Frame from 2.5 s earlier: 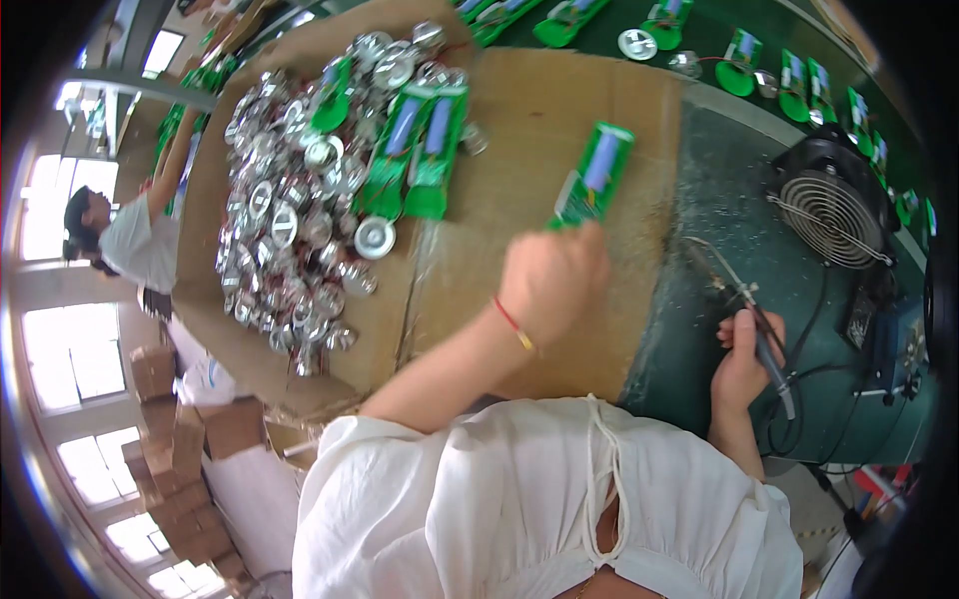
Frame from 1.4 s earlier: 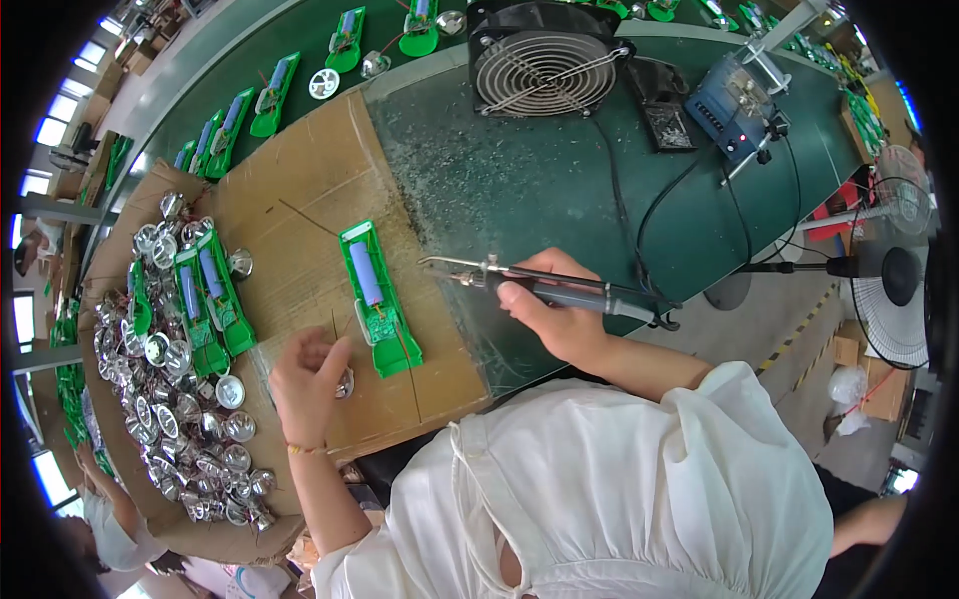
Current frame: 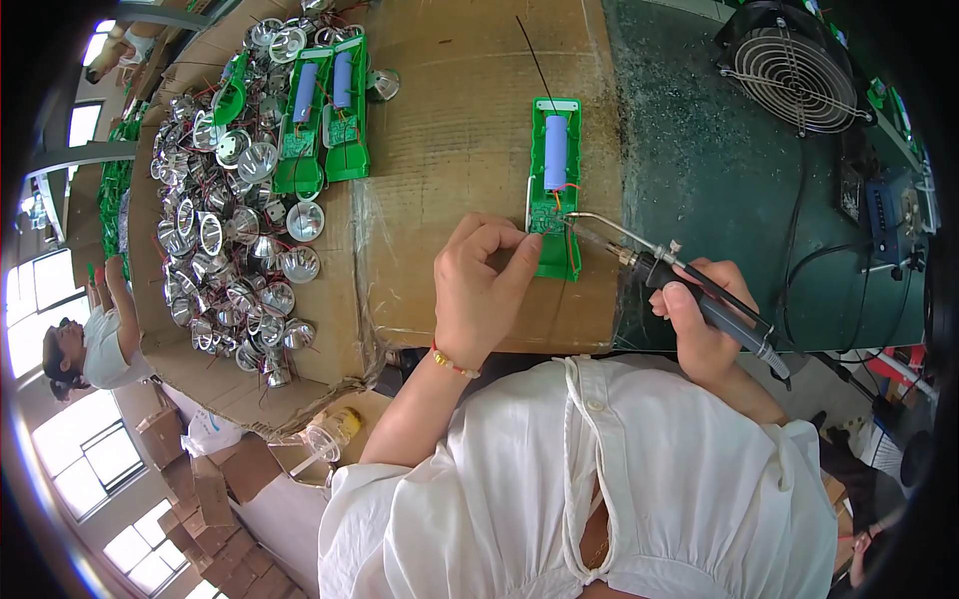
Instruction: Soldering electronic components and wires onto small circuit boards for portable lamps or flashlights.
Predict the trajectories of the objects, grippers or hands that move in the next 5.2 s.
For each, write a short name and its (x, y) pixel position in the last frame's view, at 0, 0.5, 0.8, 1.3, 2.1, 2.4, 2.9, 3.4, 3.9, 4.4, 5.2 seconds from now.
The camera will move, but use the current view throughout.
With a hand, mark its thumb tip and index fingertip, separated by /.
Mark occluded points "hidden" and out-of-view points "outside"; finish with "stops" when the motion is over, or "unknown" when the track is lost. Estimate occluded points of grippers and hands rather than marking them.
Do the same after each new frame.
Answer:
soldering iron with solder feeder: (692, 297) (683, 288) (683, 280) (693, 284) (737, 246) (732, 252) (741, 222) (747, 236) (691, 268) (682, 254) (704, 254)
green flashlight housing with battery: (556, 189) (556, 189) (556, 189) (556, 189) outside outside stops
silver reflector with wires: hidden (499, 311) (487, 302) (484, 299) outside outside stops
green flashlight housing with battery: hidden hidden hidden hidden hidden hidden (539, 90) (533, 149) stops
left hand: (530, 239)/(524, 243) (532, 239)/(519, 246) (533, 239)/(517, 247) (534, 239)/(515, 251) outside outside (517, 143)/(499, 163) (272, 216)/(265, 215) (503, 207)/(493, 209) (522, 199)/(511, 203) (524, 195)/(512, 201)
right hand: (671, 285)/(678, 273) (651, 271)/(662, 261) (647, 266)/(658, 257) (666, 265)/(673, 253) (711, 228)/(719, 226) (700, 237)/(716, 235) (729, 210)/(729, 205) (733, 222)/(733, 214) (660, 264)/(675, 250) (636, 238)/(650, 227) (662, 236)/(675, 224)

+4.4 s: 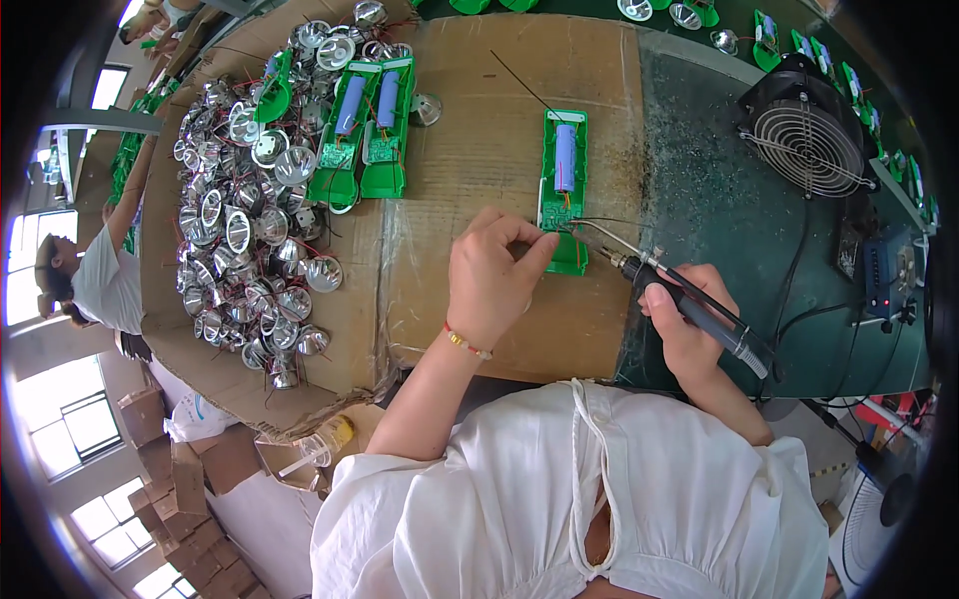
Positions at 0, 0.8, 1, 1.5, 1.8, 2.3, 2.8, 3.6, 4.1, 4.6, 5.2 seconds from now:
soldering iron with solder feeder: (689, 302) (709, 304) (710, 307) (710, 307) (710, 308) (699, 306) (681, 290) (718, 288) (738, 292) (732, 279) (738, 273)
green flashlight housing with battery: (563, 192) (563, 192) (563, 192) (552, 187) (563, 195) (563, 195) (563, 195) (566, 190) (650, 6) (673, 4) (673, 4)
silver reflector with wires: (520, 303) (525, 301) (523, 301) (527, 291) (530, 286) (530, 284) (528, 286) (525, 291) (620, 47) (627, 14) (627, 14)
green flashlight housing with battery: hidden hidden hidden hidden hidden hidden hidden outside outside (560, 20) (593, 174)
green flashlight housing with battery: hidden hidden hidden hidden hidden hidden hidden outside outside (519, 4) (524, 108)
left hand: (548, 237)/(537, 240) (551, 234)/(538, 238) (552, 233)/(537, 239) (528, 257)/(507, 239) (529, 278)/(512, 273) (533, 237)/(532, 242) (539, 241)/(531, 249) (531, 234)/(527, 248) (599, 8)/(585, 10) (541, 23)/(537, 23) (432, 119)/(435, 95)
right hand: (650, 284)/(663, 275) (673, 285)/(686, 275) (681, 291)/(692, 278) (682, 293)/(690, 281) (680, 294)/(689, 280) (668, 295)/(678, 283) (648, 271)/(657, 265) (706, 279)/(715, 267) (710, 270)/(719, 265) (711, 267)/(718, 262) (724, 254)/(725, 250)

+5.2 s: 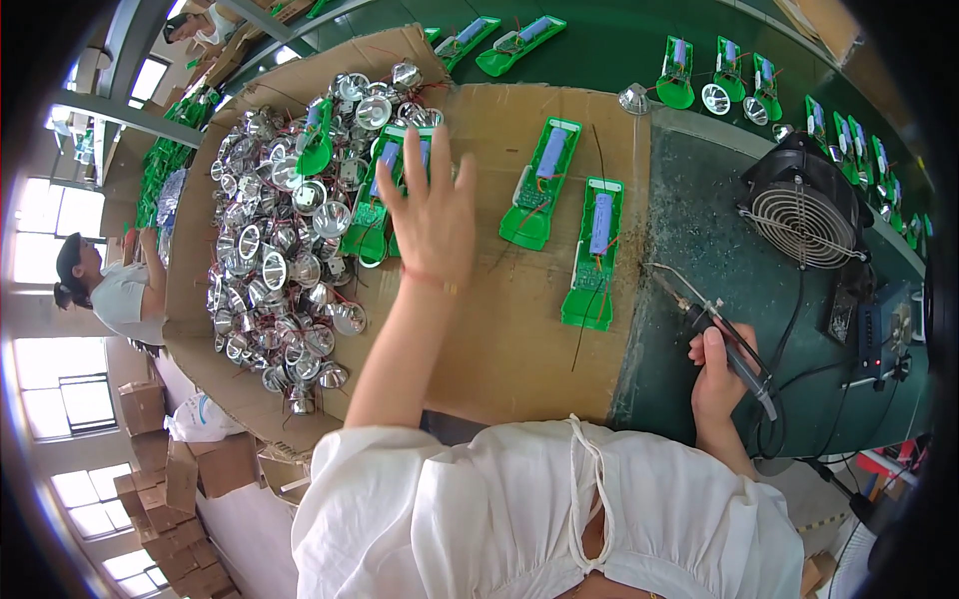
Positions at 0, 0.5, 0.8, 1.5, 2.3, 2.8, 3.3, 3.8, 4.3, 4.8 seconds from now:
soldering iron with solder feeder: (725, 344) (722, 343) (719, 346) (697, 366) (703, 361) (696, 347) (702, 350) (738, 354) stops
green flashlight housing with battery: (593, 253) (593, 253) (593, 253) (593, 253) (593, 253) (593, 253) (593, 253) (609, 233) (663, 45) (663, 45)
green flashlight housing with battery: (420, 154) (420, 154) (448, 193) (490, 211) (490, 211) (490, 211) (490, 211) (490, 211) (490, 211) (490, 174)
silver reflector with wires: hidden (482, 276) (486, 275) (548, 341) (554, 348) (557, 353) (556, 348) (575, 334) (618, 82) (618, 82)
left hand: (457, 188)/(461, 166) (488, 328)/(499, 315) (475, 254)/(451, 258) (560, 296)/(556, 298) (577, 292)/(568, 298) (574, 298)/(567, 302) (574, 297)/(566, 305) (571, 280)/(564, 282) (544, 83)/(543, 53) (482, 221)/(485, 166)
right hand: (713, 327)/(715, 322) (712, 329)/(714, 324) (711, 333)/(715, 327) (670, 355)/(683, 347) (681, 344)/(692, 335) (671, 328)/(680, 322) (676, 330)/(684, 323) (721, 336)/(727, 332) (721, 330)/(723, 328) (725, 326)/(727, 323)

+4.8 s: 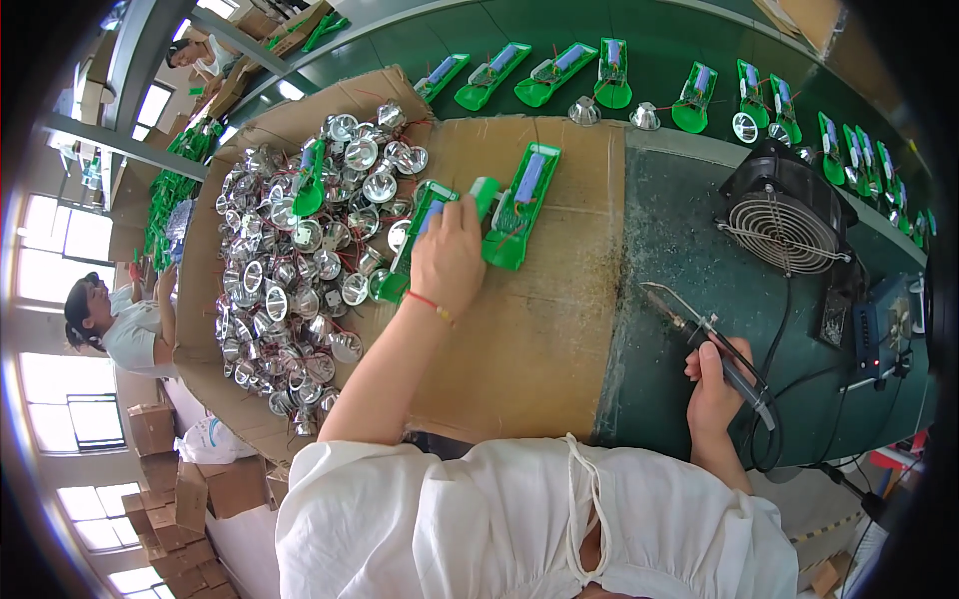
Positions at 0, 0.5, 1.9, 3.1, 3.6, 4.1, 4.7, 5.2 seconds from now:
soldering iron with solder feeder: (721, 359) (718, 355) (716, 352) (716, 353) (713, 353) (714, 356) (698, 361) (696, 357)
green flashlight housing with battery: (520, 207) (520, 207) (520, 207) (520, 207) (520, 207) (500, 174) (491, 186) (484, 197)
green flashlight housing with battery: (415, 240) (415, 240) (415, 240) (429, 221) (432, 175) (411, 188) stops
green flashlight housing with battery: (474, 207) (468, 192) (457, 195) (468, 193) (468, 193) (463, 161) (441, 170) (441, 170)
green flashlight housing with battery: (491, 75) (491, 75) (491, 75) (491, 75) (491, 75) (491, 75) (542, 68) (533, 59)
green flashlight housing with battery: (554, 73) (554, 73) (554, 73) (554, 73) (554, 73) (554, 73) (554, 73) (582, 74)
left hand: (469, 251)/(468, 199) (465, 167)/(455, 162) (458, 126)/(454, 126) (433, 227)/(413, 200) (429, 199)/(420, 186) (507, 207)/(507, 164) (584, 94)/(572, 81) (540, 96)/(534, 96)
right hand: (706, 339)/(710, 336) (703, 336)/(706, 333) (704, 340)/(705, 336) (704, 338)/(704, 334) (700, 336)/(701, 333) (693, 339)/(695, 335) (674, 350)/(682, 348) (677, 348)/(685, 345)

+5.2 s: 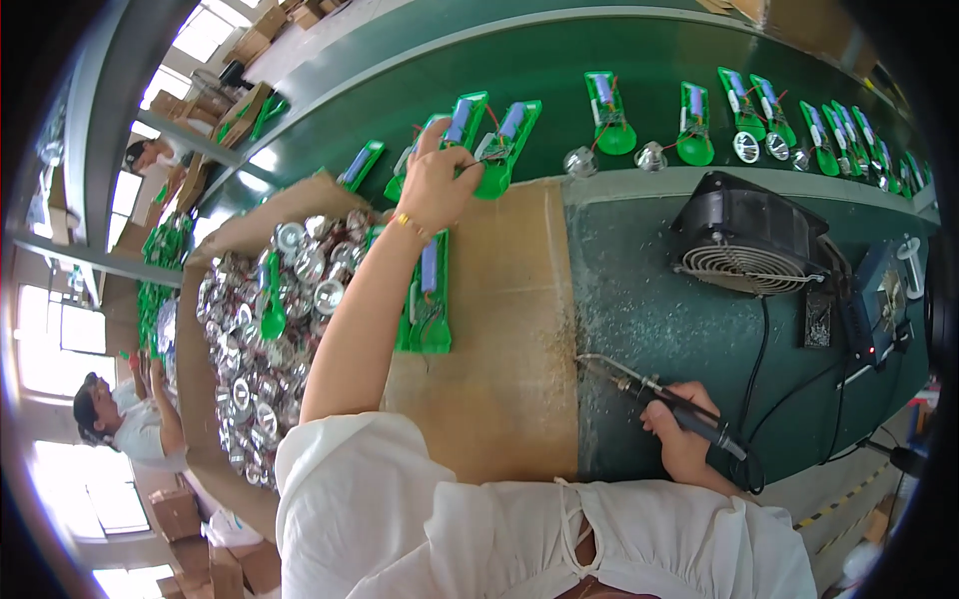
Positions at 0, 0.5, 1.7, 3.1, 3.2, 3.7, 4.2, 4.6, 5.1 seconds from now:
soldering iron with solder feeder: (674, 407) (685, 401) (686, 414) (651, 459) (651, 457) (663, 467) (657, 466) (667, 457) (695, 417)
green flashlight housing with battery: (463, 127) (404, 275) stops
green flashlight housing with battery: (505, 147) hidden (549, 389) (549, 389) (549, 389) (549, 389) (549, 389) (549, 389) (553, 359)
silver reflector with wires: hidden hidden (447, 427) (541, 470) (541, 470) (540, 470) (547, 470) (546, 471) (545, 456)
left hand: (475, 170)/(470, 169) (393, 323)/(389, 322) (432, 434)/(422, 419) (533, 429)/(526, 437) unknown
right hand: (652, 403)/(661, 397) (661, 388)/(665, 384) (669, 402)/(674, 390) (621, 452)/(632, 440) (625, 449)/(634, 437) (638, 458)/(648, 445) (632, 459)/(642, 447) (644, 451)/(654, 438) (683, 410)/(689, 401)

